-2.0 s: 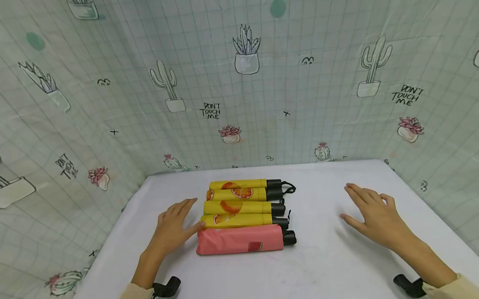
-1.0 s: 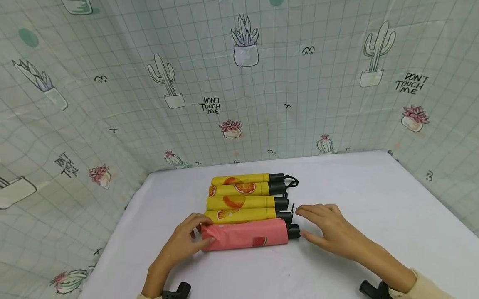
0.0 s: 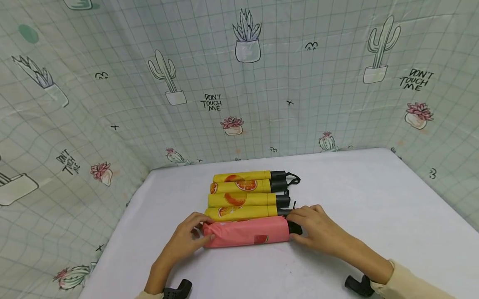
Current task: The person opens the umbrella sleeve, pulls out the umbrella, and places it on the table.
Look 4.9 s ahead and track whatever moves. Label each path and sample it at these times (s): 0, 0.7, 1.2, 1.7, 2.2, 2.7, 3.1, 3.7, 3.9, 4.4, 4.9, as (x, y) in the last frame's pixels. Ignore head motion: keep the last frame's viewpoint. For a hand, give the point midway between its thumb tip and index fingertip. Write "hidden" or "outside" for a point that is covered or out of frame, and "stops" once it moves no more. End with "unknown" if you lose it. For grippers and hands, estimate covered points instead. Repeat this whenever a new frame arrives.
black and pink folding umbrella: (257, 231) (257, 230) (259, 230) (264, 230) (267, 230) (270, 230) (274, 230) (279, 230) (281, 230) (286, 231) (291, 231)
right hand: (290, 226) (291, 225) (297, 225) (304, 226) (307, 225) (312, 227) (315, 226) (321, 228) (324, 228) (328, 227) (333, 228)

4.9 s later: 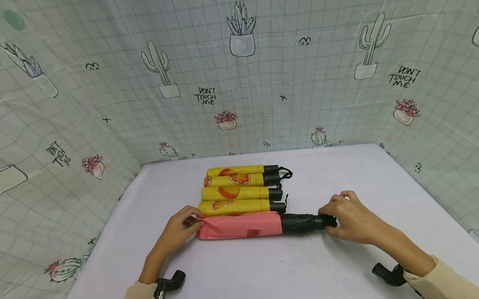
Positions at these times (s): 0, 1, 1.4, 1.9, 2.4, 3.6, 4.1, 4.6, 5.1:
black and pink folding umbrella: (283, 223) (289, 224) (294, 225) (299, 225) (303, 225) (316, 227) (323, 227) (329, 228) (333, 227)
right hand: (323, 220) (329, 222) (334, 221) (340, 223) (343, 223) (356, 223) (361, 224) (367, 225) (369, 225)

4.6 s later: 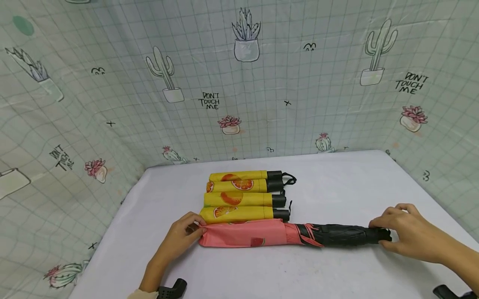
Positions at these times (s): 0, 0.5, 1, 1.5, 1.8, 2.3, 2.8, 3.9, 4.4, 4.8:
black and pink folding umbrella: (334, 236) (338, 235) (342, 234) (347, 233) stops
left hand: (209, 226) (208, 226) (209, 227) (209, 227) (209, 226) (202, 213) stops
right hand: (373, 234) (376, 234) (382, 232) (387, 231) (388, 233) (366, 221) (304, 206) (284, 213) (286, 210) (289, 207)

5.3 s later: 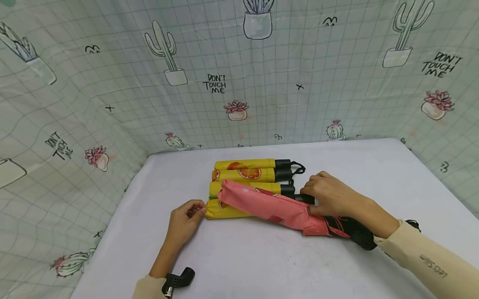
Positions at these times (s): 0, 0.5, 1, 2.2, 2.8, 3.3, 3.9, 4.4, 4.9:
pink watermelon-print umbrella sleeve: (263, 204) (264, 203) (259, 219) (256, 224) stops
yellow orange-print umbrella sleeve: (238, 211) (238, 210) (240, 203) (243, 204) stops
black and yellow folding umbrella: (269, 200) (270, 200) (266, 201) (273, 199) (282, 199) (286, 200) (293, 200) (303, 200) (315, 201)
right hand: (307, 200) (307, 199) (300, 199) (309, 194) (321, 194) (324, 195) (332, 194) (343, 195) (354, 196)

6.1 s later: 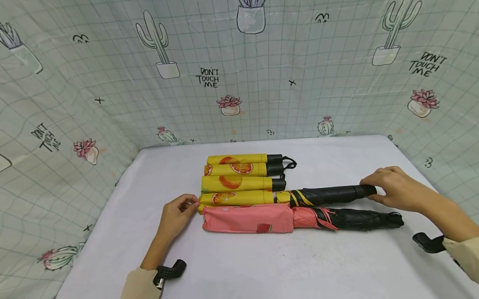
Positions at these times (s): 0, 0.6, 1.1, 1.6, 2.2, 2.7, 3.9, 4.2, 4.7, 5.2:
black and yellow folding umbrella: (246, 184) (246, 184) (246, 184) (246, 184) (246, 184) (245, 184) (248, 186) (250, 185) (254, 184) (262, 183)
left hand: (201, 202) (201, 200) (208, 206) (205, 210) (204, 178) (206, 180) (205, 183) stops
right hand: (365, 192) (372, 196) (351, 189) (304, 184) (278, 180) (276, 183) (278, 182) (279, 181) (285, 180) (294, 179)

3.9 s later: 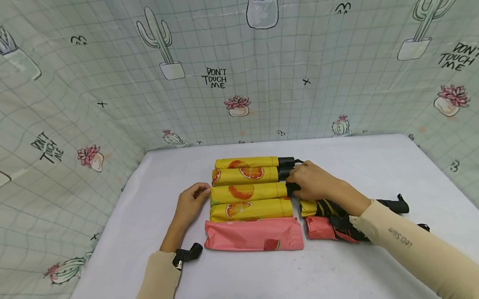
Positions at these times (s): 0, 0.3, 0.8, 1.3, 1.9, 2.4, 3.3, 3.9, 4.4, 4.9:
black and yellow folding umbrella: (258, 192) (260, 191) (265, 190) (273, 189) (279, 189) (282, 188) (289, 188) (291, 187) (296, 188) (301, 187)
right hand: (290, 187) (291, 186) (298, 185) (308, 184) (315, 183) (316, 183) (325, 182) (326, 182) (330, 182) (337, 181)

